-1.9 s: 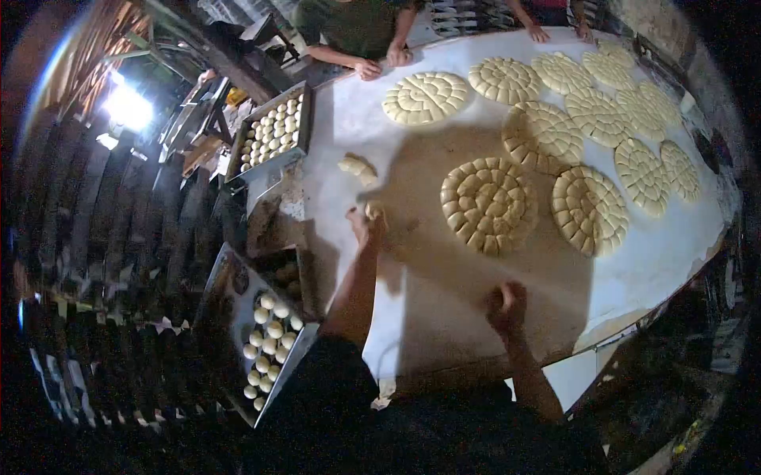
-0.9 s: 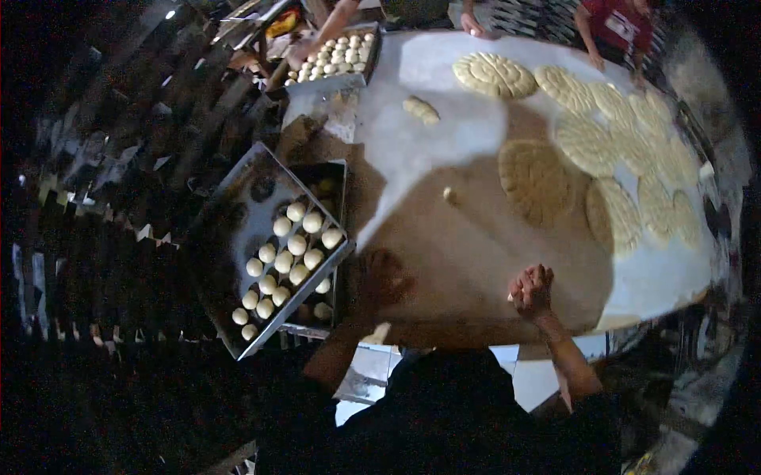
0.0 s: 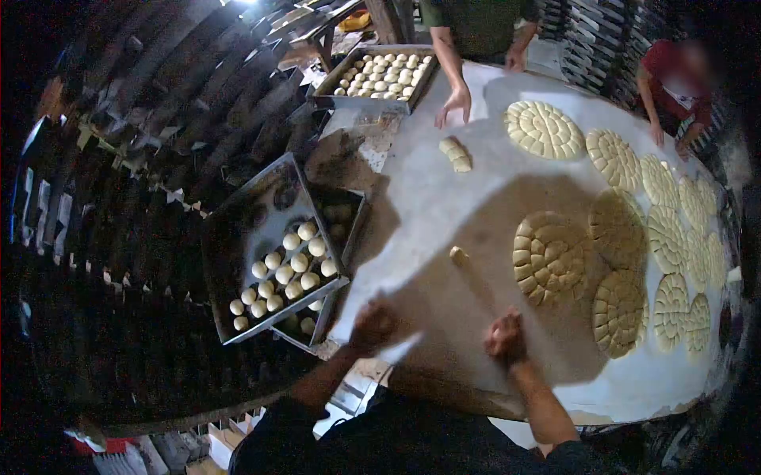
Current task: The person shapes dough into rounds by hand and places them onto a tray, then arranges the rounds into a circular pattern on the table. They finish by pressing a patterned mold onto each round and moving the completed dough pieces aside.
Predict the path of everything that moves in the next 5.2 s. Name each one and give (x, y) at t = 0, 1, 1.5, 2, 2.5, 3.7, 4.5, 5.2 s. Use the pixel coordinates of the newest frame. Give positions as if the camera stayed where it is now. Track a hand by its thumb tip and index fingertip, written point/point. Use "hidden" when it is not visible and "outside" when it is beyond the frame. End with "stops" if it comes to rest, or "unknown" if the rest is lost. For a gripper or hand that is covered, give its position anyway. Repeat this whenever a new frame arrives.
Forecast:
dough piece: (376, 321) (228, 294) stops
dough piece: (499, 340) (239, 281) stops
dough piece: hidden hidden hidden (504, 251) (431, 296) (389, 298) (401, 339) (286, 220)
dough piece: hidden hidden hidden hidden (439, 310) (489, 325) (476, 340) (322, 247)
left hand: (396, 326)/(397, 317) (230, 301)/(233, 294) (438, 321)/(435, 310) (534, 249)/(514, 248) (434, 305)/(436, 302) (411, 297)/(407, 293) (392, 348)/(400, 337) (266, 232)/(259, 218)
right hand: (491, 332)/(496, 328) (224, 295)/(222, 282) (483, 318)/(488, 322) (536, 334)/(543, 331) (484, 340)/(488, 337) (481, 317)/(488, 312) (459, 336)/(463, 334) (297, 241)/(297, 230)

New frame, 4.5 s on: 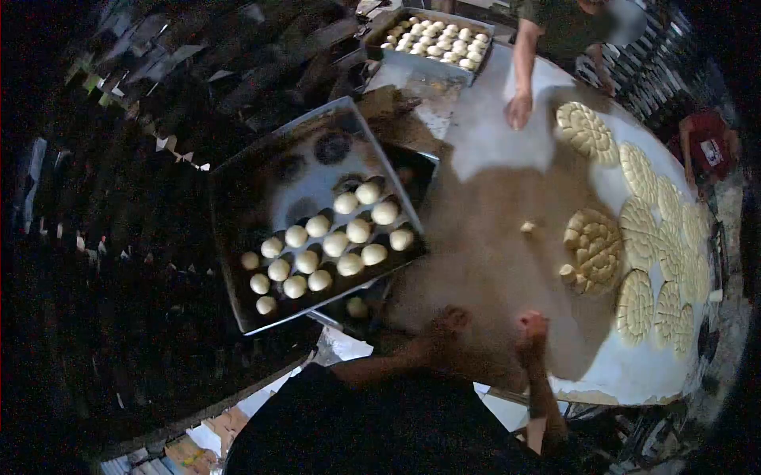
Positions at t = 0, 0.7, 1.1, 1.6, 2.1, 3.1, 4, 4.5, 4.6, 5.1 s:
metal tray partly filled with dough balls: (315, 216) (315, 216) (315, 216) (315, 216) (315, 216) (315, 216) (315, 216) (315, 216) (315, 216) (311, 232)
dough piece: (452, 321) (341, 177) stops
dough piece: (528, 323) (387, 214) (380, 202) (371, 186) (362, 170) stops
dough piece: hidden hidden hidden (532, 236) (473, 305) (454, 266) (412, 306) (296, 207) stops
dough piece: hidden hidden hidden hidden (499, 329) (543, 302) (540, 322) (283, 263) stops
left hand: (457, 332)/(467, 320) (342, 190)/(329, 170) (559, 270)/(557, 260) (546, 237)/(539, 224) (483, 307)/(479, 301) (476, 270)/(475, 263) (392, 313)/(398, 289) (233, 237)/(223, 214) (233, 277)/(234, 263) (237, 334)/(239, 329)
right hand: (524, 319)/(525, 318) (391, 206)/(393, 192) (558, 330)/(560, 333) (578, 336)/(579, 338) (506, 323)/(513, 315) (533, 299)/(539, 291) (538, 311)/(538, 313) (294, 228)/(296, 208) (378, 266)/(391, 249) (395, 285)/(407, 260)

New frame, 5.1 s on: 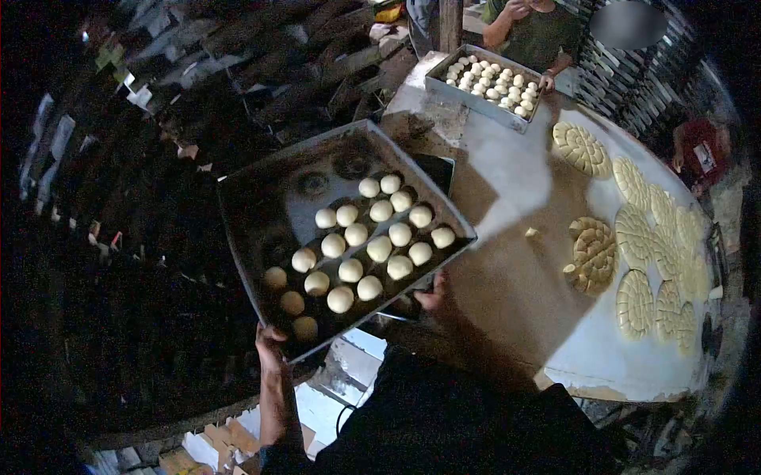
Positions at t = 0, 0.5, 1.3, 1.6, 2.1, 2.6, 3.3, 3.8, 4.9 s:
metal tray partly filled with dough balls: (342, 237) (312, 261) (336, 265) (337, 260) (344, 260) (333, 257) stops
metal tray full of dough balls: (433, 184) (480, 225) (547, 141) (523, 75) (479, 53) (479, 53) (479, 53) hidden hidden
dough piece: hidden hidden hidden hidden (556, 285) (572, 293) (471, 325) (469, 289) (524, 295)
dough piece: hidden hidden hidden hidden hidden hidden (494, 343) (555, 339) (555, 288)
left hand: (271, 328)/(273, 324) (272, 411)/(281, 414) (290, 364)/(296, 370) (331, 358)/(330, 351) (336, 330)/(307, 310) (580, 302)/(579, 281) (480, 328)/(480, 322) (496, 287)/(489, 276) (541, 288)/(535, 282)
right hand: (416, 290)/(427, 267) (530, 268)/(528, 274) (588, 202)/(578, 200) (569, 149)/(563, 140) (556, 330)/(556, 329) (581, 339)/(581, 338) (498, 343)/(500, 333) (549, 332)/(557, 326) (553, 286)/(548, 281)

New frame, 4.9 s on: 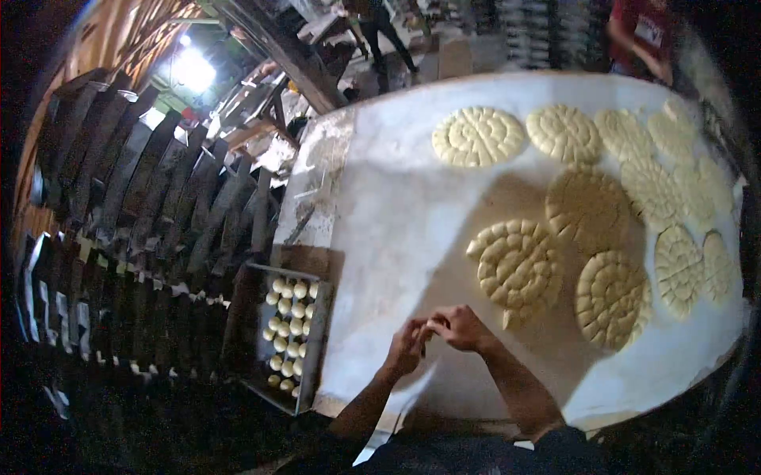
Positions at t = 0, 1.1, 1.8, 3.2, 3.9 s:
dough piece: (419, 337) (363, 401) (349, 397) (361, 344) (259, 372)
dough piece: (442, 325) (373, 421) (435, 386) (441, 331) (242, 366)
left hand: (427, 329)/(427, 323) (375, 407)/(379, 393) (361, 396)/(361, 387) (371, 340)/(367, 330) (257, 373)/(255, 370)
right hand: (435, 325)/(431, 320) (357, 427)/(372, 416) (431, 376)/(442, 373) (431, 319)/(435, 316) (242, 371)/(237, 358)

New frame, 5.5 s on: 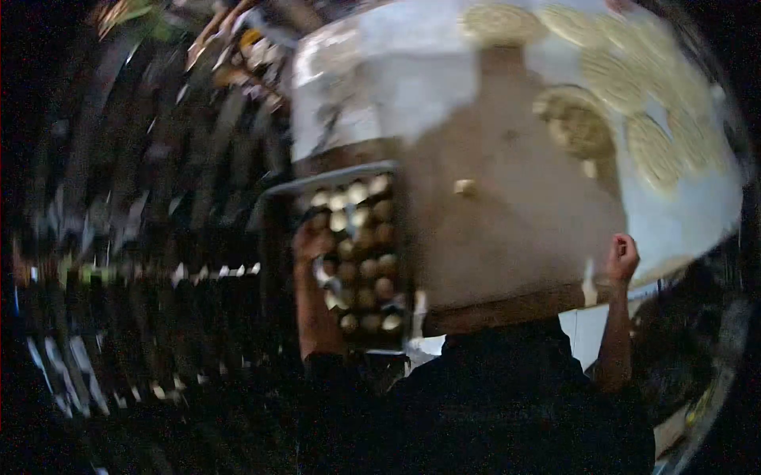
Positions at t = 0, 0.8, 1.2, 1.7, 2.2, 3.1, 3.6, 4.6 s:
dough piece: hidden (599, 160) (551, 248) (468, 294) (532, 280) (500, 232) (307, 321) hidden
dough piece: hidden (591, 159) (554, 247) (609, 259) (569, 262) (561, 194) (312, 299) (312, 299)
left hand: (303, 225)/(314, 219) (604, 154)/(592, 157) (557, 247)/(553, 235) (486, 289)/(476, 279) (547, 266)/(541, 254) (514, 232)/(510, 222) (318, 316)/(311, 311) (557, 144)/(543, 141)
right hand: (613, 237)/(615, 235) (641, 229)/(643, 229) (599, 248)/(597, 239) (614, 254)/(607, 253) (571, 269)/(570, 261) (552, 188)/(554, 188) (418, 239)/(411, 226) (620, 208)/(623, 209)

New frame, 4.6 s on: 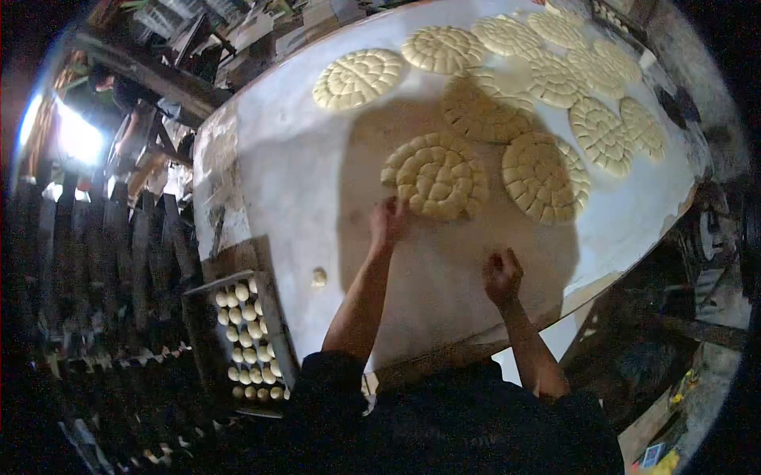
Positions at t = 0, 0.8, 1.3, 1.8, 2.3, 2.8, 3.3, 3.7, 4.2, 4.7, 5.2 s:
dough piece: (397, 208) (370, 313) (346, 357) (382, 350) (338, 341) (347, 356) (221, 356) hidden hidden hidden (221, 368)
dough piece: hidden (391, 306) (475, 312) (463, 315) (463, 282) (456, 290) (204, 347) hidden hidden hidden (217, 351)
dough piece: hidden hidden hidden hidden hidden hidden hidden hidden (435, 208) (376, 310) (339, 360)
dough piece: hidden hidden hidden hidden hidden hidden hidden hidden (452, 205) (393, 306) (471, 318)
left hand: (407, 205)/(397, 203) (365, 307)/(367, 301) (361, 352)/(351, 345) (394, 337)/(388, 328) (352, 331)/(346, 325) (346, 354)/(343, 341) (221, 354)/(218, 349) (221, 333)/(201, 324) (448, 208)/(426, 203) (379, 302)/(380, 300) (350, 355)/(343, 348)
right hand: (484, 260)/(489, 259) (411, 309)/(415, 302) (468, 312)/(473, 303) (448, 319)/(448, 313) (444, 287)/(444, 280) (428, 294)/(436, 292) (206, 355)/(199, 344) (303, 295)/(309, 290) (490, 269)/(494, 269) (425, 310)/(427, 297) (465, 321)/(469, 307)

